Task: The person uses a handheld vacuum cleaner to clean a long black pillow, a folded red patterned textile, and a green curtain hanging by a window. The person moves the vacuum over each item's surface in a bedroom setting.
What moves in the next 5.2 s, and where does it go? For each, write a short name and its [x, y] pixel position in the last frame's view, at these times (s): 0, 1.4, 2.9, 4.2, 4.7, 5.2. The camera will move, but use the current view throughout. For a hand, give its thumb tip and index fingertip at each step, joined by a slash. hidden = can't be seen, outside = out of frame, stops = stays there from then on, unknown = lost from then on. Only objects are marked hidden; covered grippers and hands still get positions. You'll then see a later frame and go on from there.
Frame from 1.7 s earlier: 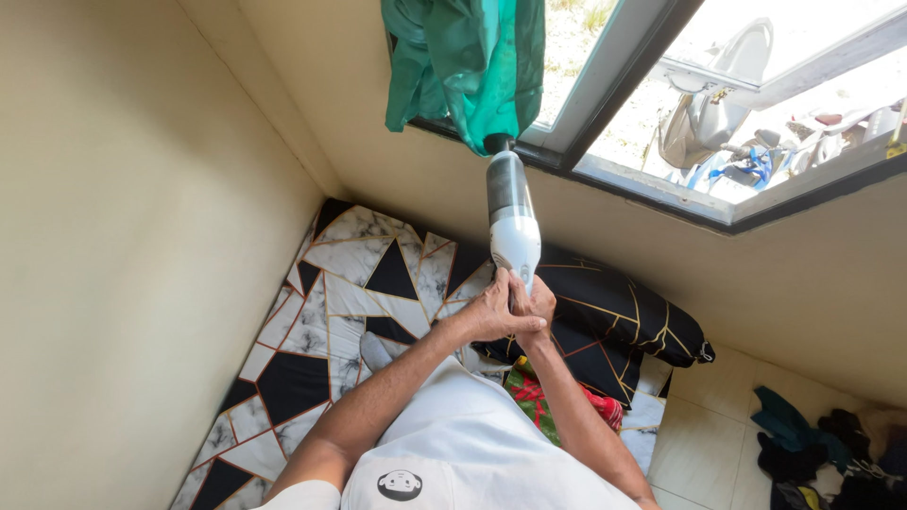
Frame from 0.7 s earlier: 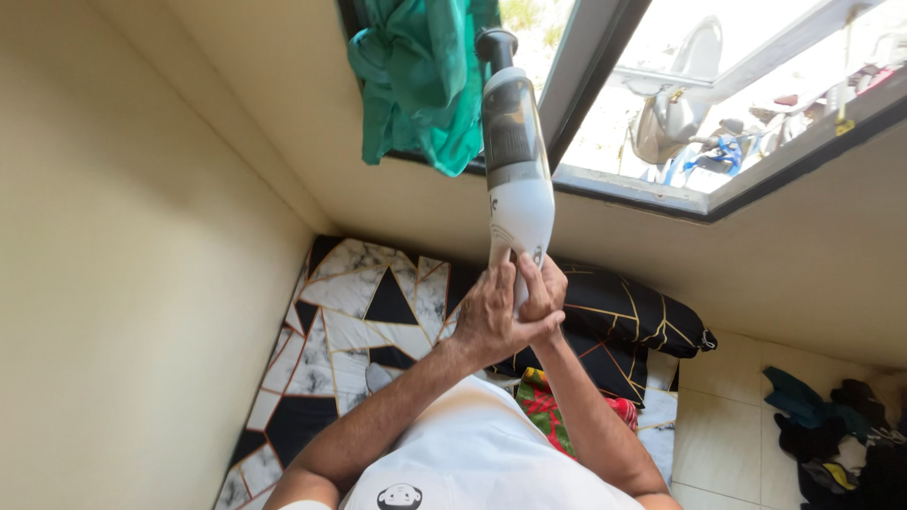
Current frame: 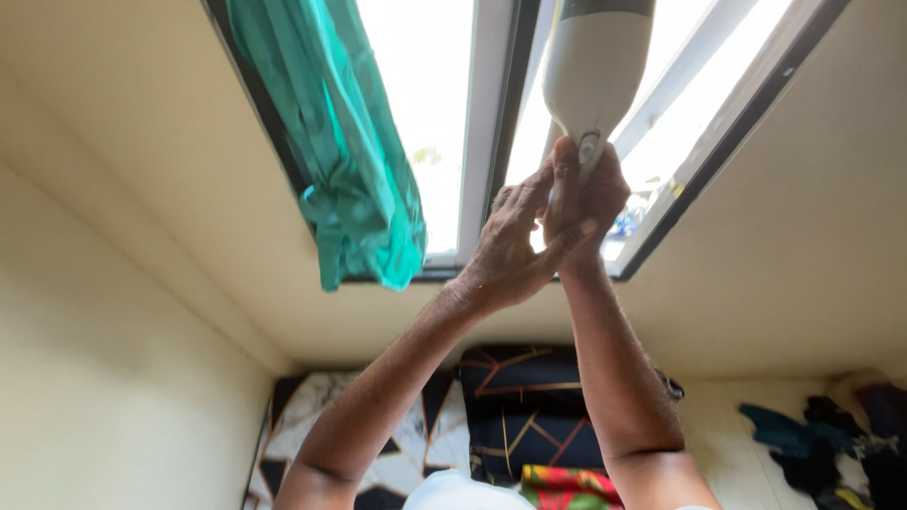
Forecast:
white handheld vacuum cleaner: [598, 50] outside [171, 38] [555, 31] [541, 101] [530, 144]
left hand: [591, 227]/[559, 147] [297, 93]/[269, 24] [297, 296]/[216, 242] [569, 192]/[529, 125] [556, 256]/[521, 195] [541, 292]/[510, 238]
right hand: [569, 144]/[560, 147] [251, 12]/[274, 29] [185, 109]/[208, 127] [540, 110]/[525, 132] [528, 193]/[519, 206] [517, 234]/[513, 243]

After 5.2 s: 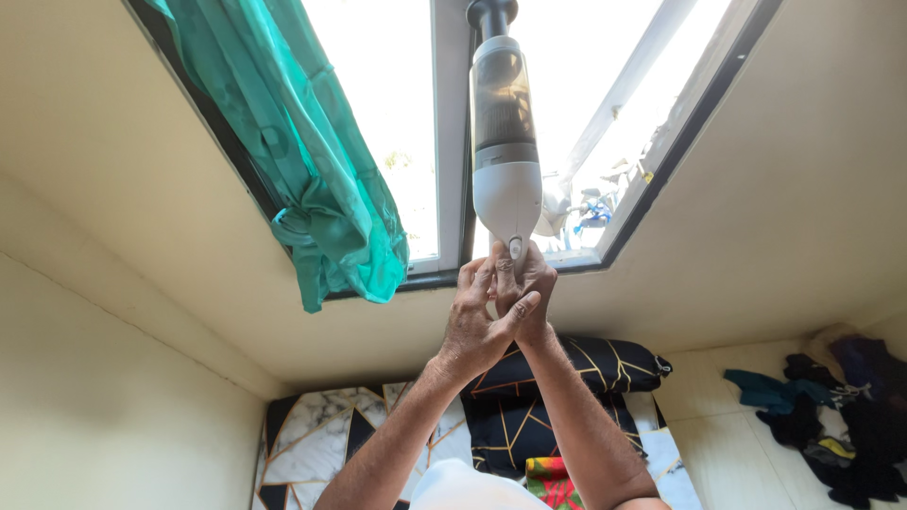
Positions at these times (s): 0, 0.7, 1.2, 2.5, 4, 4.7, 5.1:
white handheld vacuum cleaner: [505, 153] [497, 242] [493, 282] [532, 304] [631, 258] [681, 229] [686, 151]
left hand: [532, 299]/[495, 248] [523, 356]/[497, 315] [521, 388]/[498, 356] [561, 368]/[542, 362] [643, 331]/[630, 318] [683, 334]/[665, 303] [706, 278]/[669, 232]
right hand: [502, 244]/[498, 252] [494, 309]/[496, 318] [494, 345]/[498, 354] [536, 341]/[539, 355] [620, 304]/[631, 320] [664, 289]/[673, 300] [675, 223]/[669, 238]

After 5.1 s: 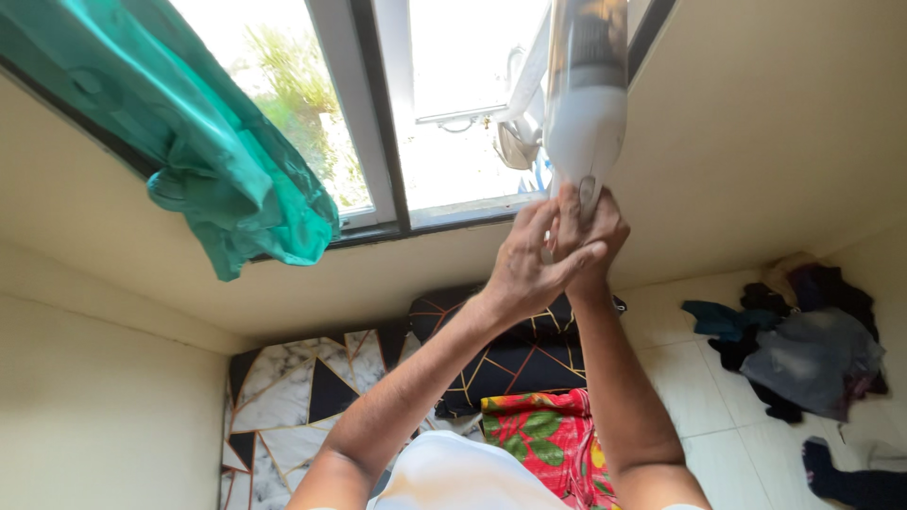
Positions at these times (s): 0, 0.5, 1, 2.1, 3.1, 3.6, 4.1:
white handheld vacuum cleaner: [587, 92] hidden hidden [675, 93] outside outside [315, 77]
left hand: [600, 251]/[569, 193] [751, 79]/outside [826, 15]/outside [663, 242]/[642, 174] [485, 190]/[425, 104] [371, 123]/[323, 44] [390, 258]/[336, 184]
right hand: [573, 183]/[572, 199] [735, 12]/outside [749, 9]/outside [647, 181]/[644, 184] [430, 94]/[433, 107] [295, 21]/[312, 41] [330, 185]/[344, 189]

